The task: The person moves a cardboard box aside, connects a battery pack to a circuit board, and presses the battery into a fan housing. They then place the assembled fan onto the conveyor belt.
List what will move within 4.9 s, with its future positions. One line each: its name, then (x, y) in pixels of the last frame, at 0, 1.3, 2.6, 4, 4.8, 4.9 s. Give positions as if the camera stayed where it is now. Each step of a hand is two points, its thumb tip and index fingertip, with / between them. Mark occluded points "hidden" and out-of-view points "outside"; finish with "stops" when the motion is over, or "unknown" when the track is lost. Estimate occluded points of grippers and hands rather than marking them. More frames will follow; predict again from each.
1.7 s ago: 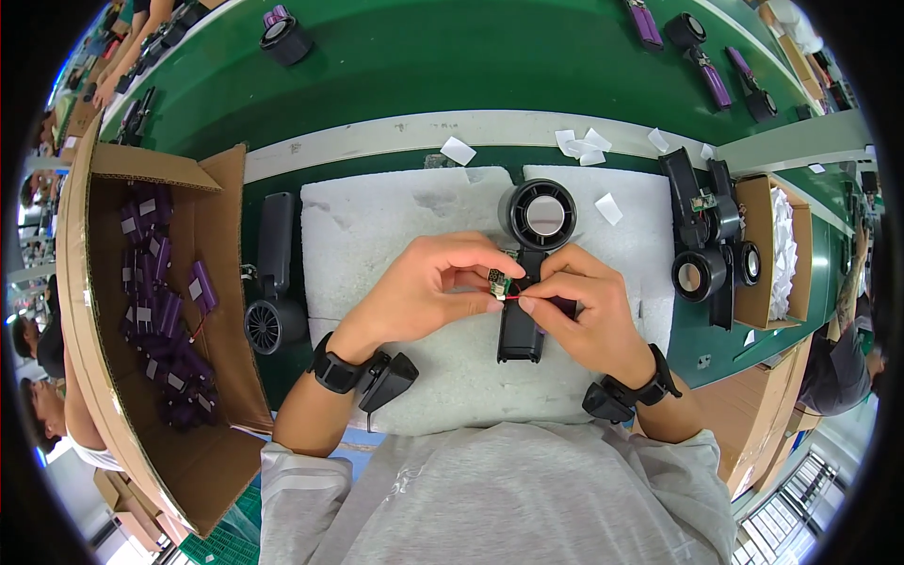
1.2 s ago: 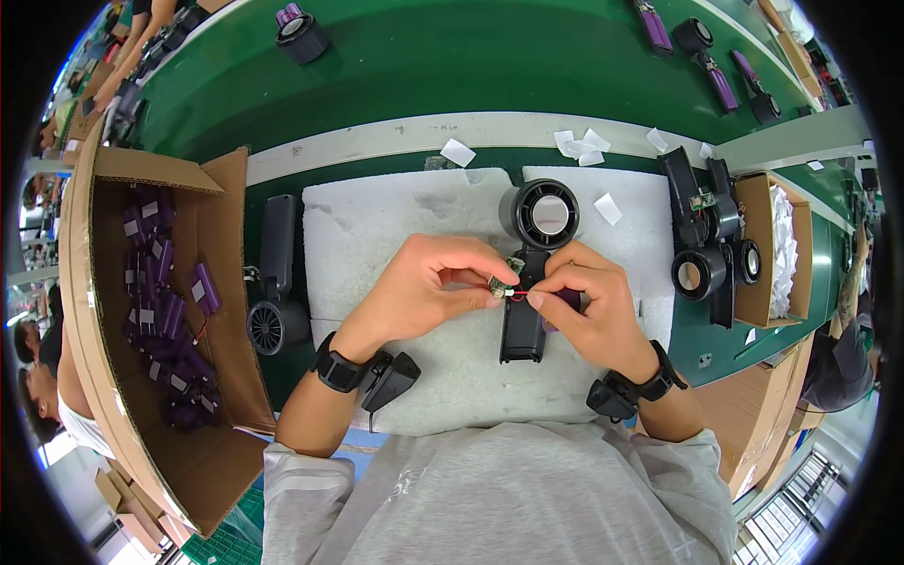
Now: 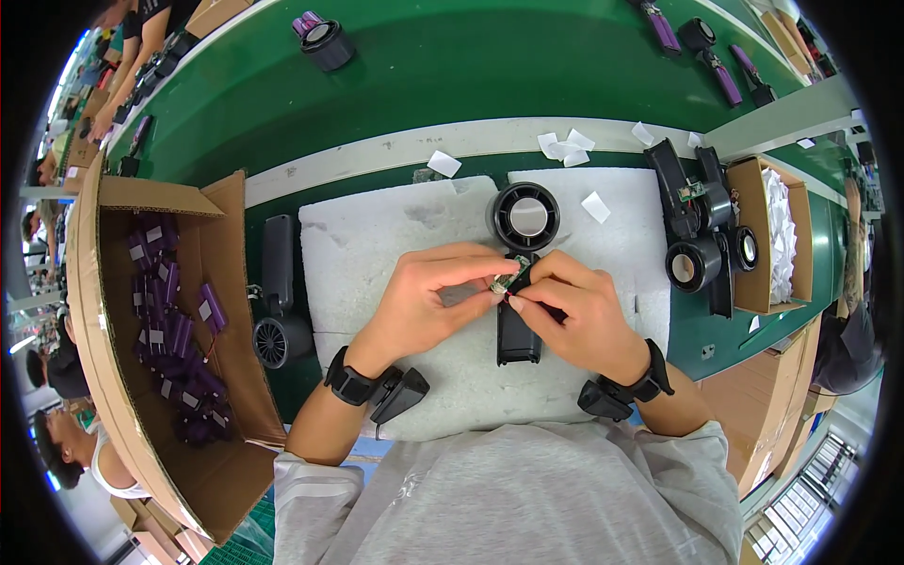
small green circuit board: (504, 281) (517, 274) (516, 285) stops
left hand: (489, 302)/(510, 270) (502, 289)/(508, 272) (507, 307)/(499, 270) (502, 303)/(529, 281) (508, 306)/(527, 282) (510, 305)/(528, 281)
right hand: (520, 302)/(524, 299) (521, 285)/(529, 261) (525, 292)/(528, 276) (588, 328)/(592, 322) (593, 324)/(593, 316) (597, 322)/(597, 315)

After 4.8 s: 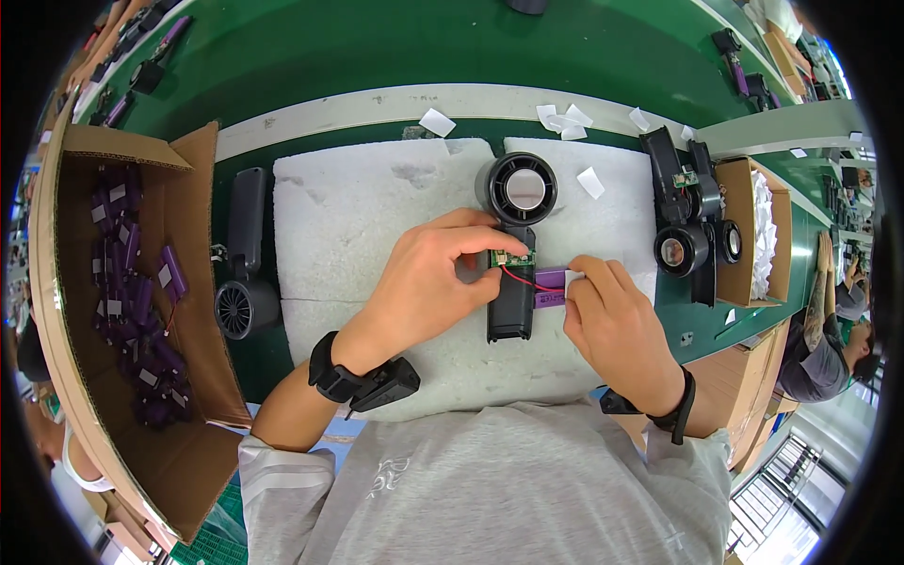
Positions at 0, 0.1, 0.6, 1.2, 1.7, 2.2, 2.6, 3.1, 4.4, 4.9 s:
black handheld fan housing: (517, 236) (515, 238) (514, 239) (502, 237) (503, 240) (504, 236) (503, 235) (501, 242) outside outside
purple battery pack: (559, 287) (562, 286) (567, 285) (566, 336) (543, 336) (519, 312) (516, 304) (509, 308) outside outside
black handheld fan housing: hidden hidden hidden hidden hidden hidden hidden hidden (530, 158) (536, 218)
left hand: (494, 278)/(517, 253) (496, 277)/(518, 253) (498, 276)/(519, 250) (501, 281)/(524, 249) (508, 279)/(522, 251) (502, 276)/(522, 251) (499, 285)/(517, 251) (500, 299)/(520, 251) (516, 181)/(508, 162) (529, 213)/(521, 191)
right hand: (579, 303)/(580, 294) (584, 301)/(586, 293) (658, 278)/(671, 242) (576, 388)/(545, 287) (552, 375)/(539, 293) (526, 346)/(528, 304) (531, 336)/(532, 307) (523, 341)/(516, 282) (548, 274)/(496, 278) (206, 288)/(187, 279)

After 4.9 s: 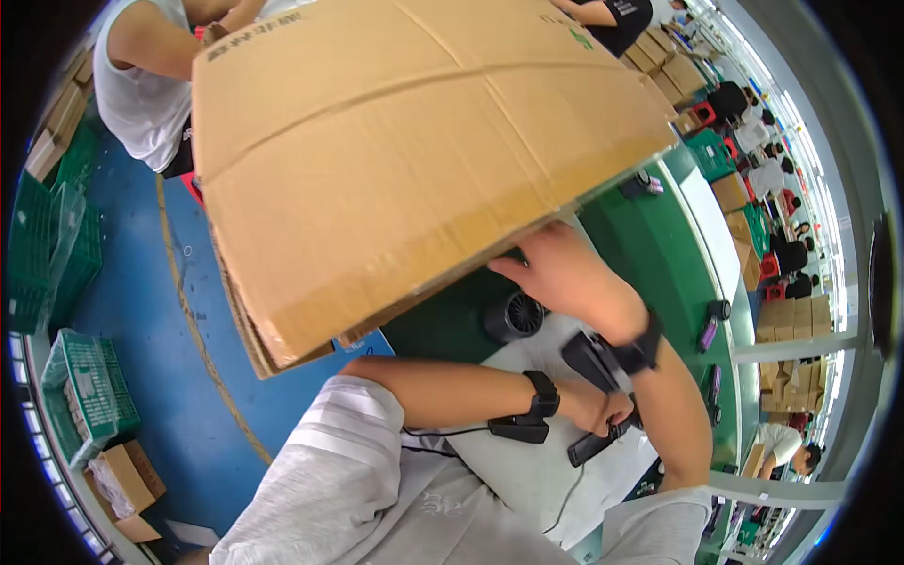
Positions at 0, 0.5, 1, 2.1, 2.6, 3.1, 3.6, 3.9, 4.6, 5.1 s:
purple battery pack: hidden (544, 251) (632, 461) (593, 466) (597, 468) (597, 464) (592, 466) (600, 468) (603, 460) (598, 467)
left hand: (604, 432)/(610, 419) (601, 437)/(607, 423) (582, 436)/(595, 427) (571, 435)/(587, 436) (587, 436)/(594, 434) (585, 431)/(609, 423) stops
right hand: (504, 267)/(494, 236) (590, 239)/(576, 235) (629, 441)/(623, 440) (582, 450)/(591, 442) (587, 444)/(595, 436) (585, 443)/(591, 438) (583, 444)/(589, 439) (585, 445)/(597, 438) (587, 438)/(612, 430) (587, 448)/(601, 439)

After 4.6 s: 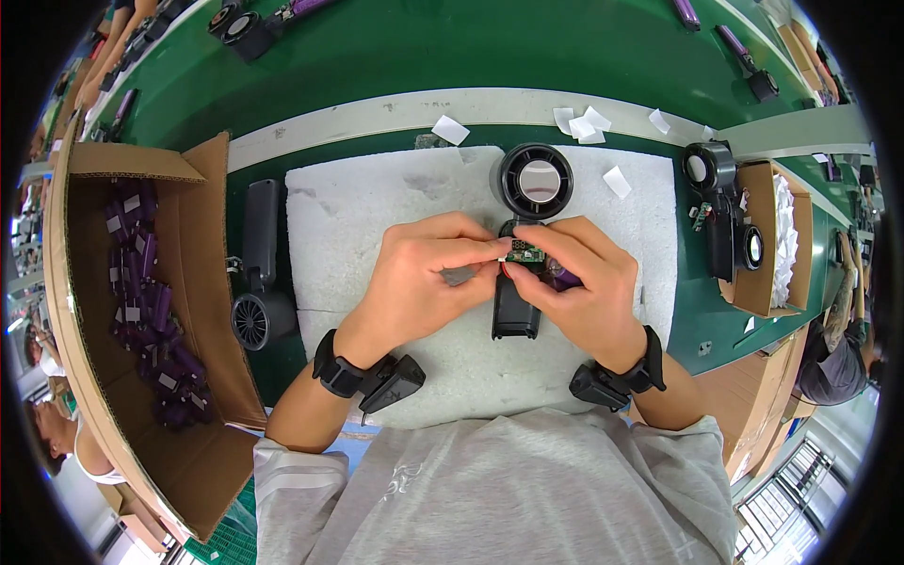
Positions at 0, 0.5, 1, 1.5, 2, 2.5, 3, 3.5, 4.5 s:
purple battery pack: (562, 277) (569, 287) (573, 283) (572, 283) (577, 276) (589, 270) (580, 269) (580, 272) (593, 292)
left hand: (489, 269)/(510, 245) (494, 276)/(514, 239) (496, 264)/(515, 233) (495, 262)/(514, 230) (491, 261)/(535, 245) (506, 272)/(537, 248) (513, 271)/(534, 249) unknown
right hand: (512, 270)/(526, 234) (531, 275)/(531, 255) (535, 262)/(536, 242) (534, 258)/(530, 237) (543, 280)/(549, 229) (602, 289)/(609, 257) (591, 287)/(595, 280) (598, 287)/(604, 281) (586, 318)/(568, 257)

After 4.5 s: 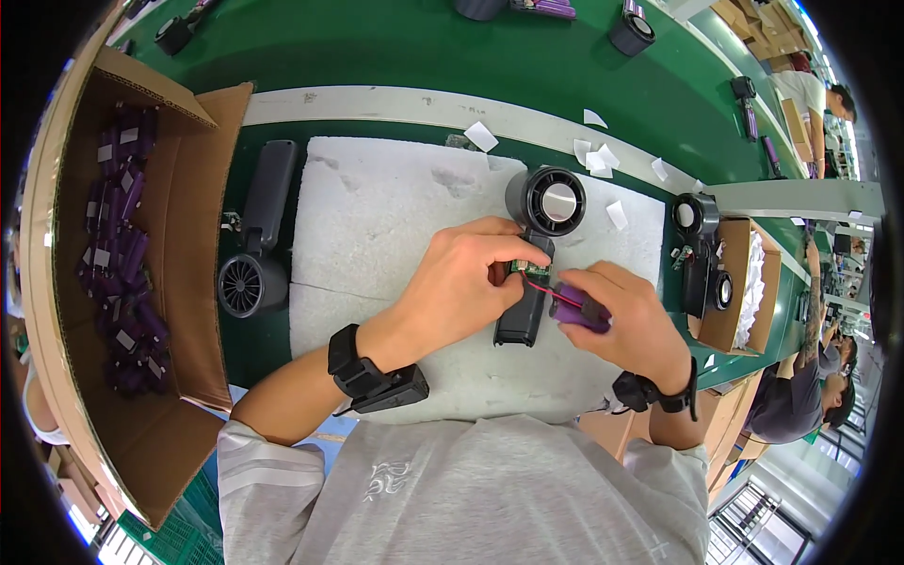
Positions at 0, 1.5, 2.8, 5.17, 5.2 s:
black handheld fan housing: (535, 246) (531, 252) (490, 37) (595, 14) (595, 14)
purple battery pack: (581, 309) (516, 320) (523, 86) (621, 40) (621, 40)
small green circuit board: (530, 267) (533, 276) (501, 53) hidden hidden
purple battery pack: hidden hidden hidden (273, 320) (329, 300)
left hand: (511, 279)/(537, 261) (508, 286)/(541, 267) (499, 232)/(508, 175) (525, 244)/(544, 236) (527, 252)/(544, 246)
right hand: (570, 333)/(563, 274) (516, 353)/(531, 322) (536, 123)/(529, 66) (272, 354)/(253, 271) (349, 348)/(304, 251)

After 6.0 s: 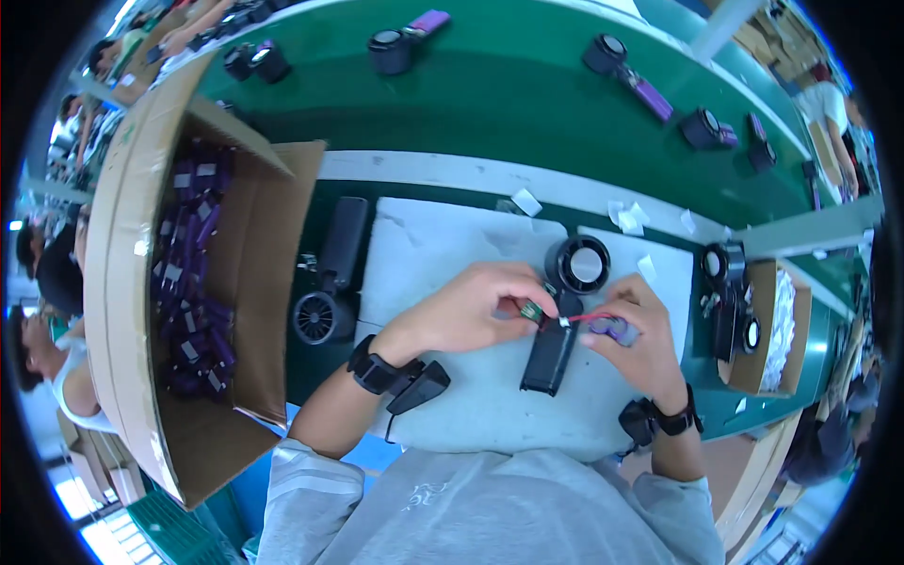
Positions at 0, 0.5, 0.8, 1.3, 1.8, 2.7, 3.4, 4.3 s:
purple battery pack: (613, 329) (592, 348) (596, 355) (591, 351) (586, 355) (589, 345) (592, 341) (595, 340)
small green circuit board: (533, 309) (532, 324) (539, 320) (535, 318) (539, 315) (562, 316) (567, 312) (566, 310)
left hand: (530, 329)/(551, 321) (533, 343)/(544, 330) (541, 338)/(547, 328) (531, 343)/(550, 316) (530, 340)/(546, 309) (537, 331)/(569, 301) (537, 325)/(561, 308) (537, 331)/(532, 318)
right hand: (591, 329)/(596, 318) (560, 333)/(565, 325) (564, 332)/(566, 321) (556, 339)/(556, 328) (556, 342)/(555, 332) (572, 330)/(578, 300) (564, 329)/(570, 299) (565, 324)/(578, 306)

